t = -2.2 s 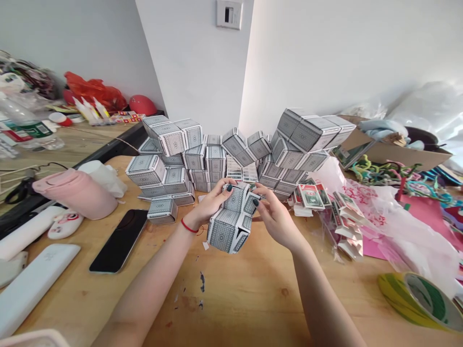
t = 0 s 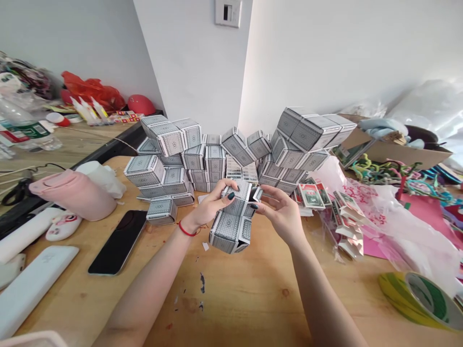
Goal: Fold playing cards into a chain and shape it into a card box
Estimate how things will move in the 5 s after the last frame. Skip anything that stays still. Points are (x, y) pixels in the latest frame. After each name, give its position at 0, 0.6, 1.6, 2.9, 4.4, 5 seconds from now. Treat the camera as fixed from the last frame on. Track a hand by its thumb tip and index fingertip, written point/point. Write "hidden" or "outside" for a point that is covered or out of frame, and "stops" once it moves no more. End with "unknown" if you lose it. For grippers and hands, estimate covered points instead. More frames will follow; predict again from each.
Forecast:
folded playing-card box assembly: (234, 219) (233, 220) (226, 209) (228, 207) (221, 205) (220, 206)
left hand: (234, 196)/(236, 192) (236, 196)/(238, 192) (233, 199)/(226, 179) (234, 202)/(224, 181) (221, 185)/(211, 172) (222, 187)/(212, 174)
right hand: (256, 205)/(261, 188) (256, 205)/(261, 195) (242, 215)/(238, 198) (246, 215)/(241, 195) (240, 219)/(229, 207) (238, 214)/(231, 209)

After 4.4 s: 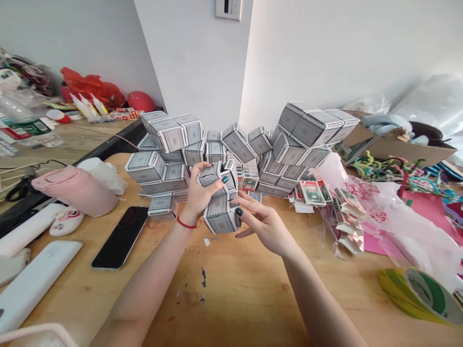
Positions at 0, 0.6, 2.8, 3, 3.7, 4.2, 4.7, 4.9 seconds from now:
folded playing-card box assembly: (221, 200) (221, 201) (244, 206) (245, 207) (236, 208) (230, 194) (256, 192) (256, 192)
left hand: (222, 182)/(212, 168) (223, 183)/(213, 170) (233, 177)/(244, 181) (244, 196)/(246, 175) (238, 188)/(240, 182) (206, 183)/(211, 171) (222, 220)/(238, 192) (237, 216)/(243, 199)
right hand: (240, 215)/(230, 203) (239, 210)/(232, 205) (262, 201)/(263, 178) (263, 196)/(263, 178) unknown

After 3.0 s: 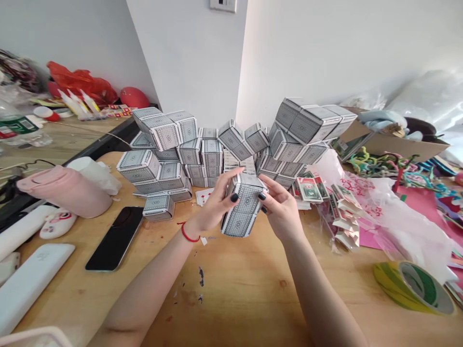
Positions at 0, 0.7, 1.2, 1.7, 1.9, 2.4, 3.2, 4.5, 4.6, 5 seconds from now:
folded playing-card box assembly: (242, 205) (232, 207) (226, 192) (253, 190) (253, 190) (253, 191) (241, 201) (239, 214) (237, 216) (233, 220)
left hand: (241, 195)/(242, 173) (235, 187)/(237, 180) (200, 182)/(206, 169) (218, 220)/(234, 191) (234, 215)/(239, 197) (240, 202)/(242, 199) (246, 222)/(239, 178) (248, 223)/(250, 188) (248, 222)/(251, 190) (246, 226)/(251, 198)

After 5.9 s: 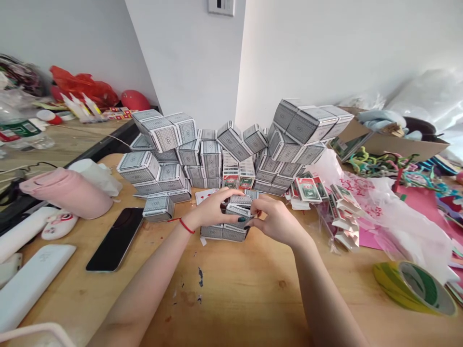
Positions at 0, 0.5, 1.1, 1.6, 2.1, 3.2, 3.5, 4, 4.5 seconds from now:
folded playing-card box assembly: (229, 218) (230, 212) (229, 211) (232, 213) (238, 208) (252, 201) (254, 201) (257, 201) (254, 203)
left hand: (241, 221)/(246, 196) (240, 218)/(244, 192) (239, 217)/(241, 192) (220, 195)/(233, 181) (228, 190)/(223, 169) (244, 200)/(241, 177) (241, 197)/(242, 185) (249, 200)/(253, 195) (243, 210)/(249, 195)
right hand: (252, 221)/(257, 220) (254, 216)/(256, 217) (249, 215)/(253, 215) (253, 196)/(240, 197) (251, 197)/(242, 197) (259, 189)/(264, 177) (259, 190)/(268, 177) (260, 192)/(269, 175) (256, 196)/(263, 178)

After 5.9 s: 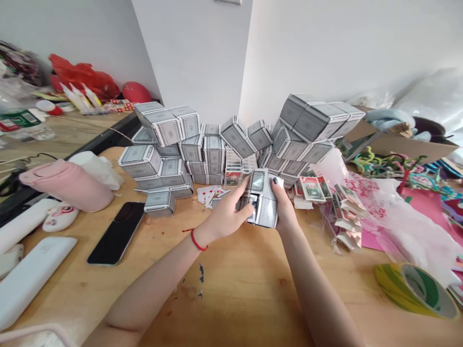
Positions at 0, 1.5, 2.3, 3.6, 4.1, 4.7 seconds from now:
folded playing-card box assembly: (260, 199) (254, 205) (253, 207) (262, 202) (255, 209) (249, 208)
left hand: (254, 205)/(254, 174) (241, 188)/(245, 176) (242, 191)/(248, 177) (252, 206)/(253, 178) (252, 201)/(259, 187) (239, 191)/(246, 185)
right hand: (275, 182)/(263, 177) (265, 187)/(261, 178) (264, 188)/(261, 179) (275, 183)/(270, 177) (277, 181)/(266, 176) (267, 185)/(255, 184)

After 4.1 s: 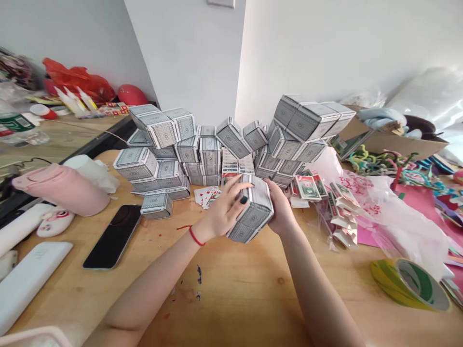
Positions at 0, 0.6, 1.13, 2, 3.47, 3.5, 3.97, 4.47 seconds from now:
folded playing-card box assembly: (251, 209) (244, 208) (257, 203) (240, 217) (235, 195) (235, 195) (232, 208) (238, 200)
left hand: (247, 201)/(254, 187) (234, 191)/(242, 185) (246, 202)/(254, 179) (257, 231)/(255, 180) (224, 187)/(225, 176) (224, 186)/(225, 176) (230, 190)/(238, 180) (246, 214)/(242, 175)
right hand: (272, 181)/(262, 176) (262, 185)/(250, 184) (270, 181)/(257, 179) (257, 188)/(241, 195) (264, 186)/(263, 177) (263, 186)/(265, 174) (240, 219)/(241, 184) (247, 197)/(249, 177)

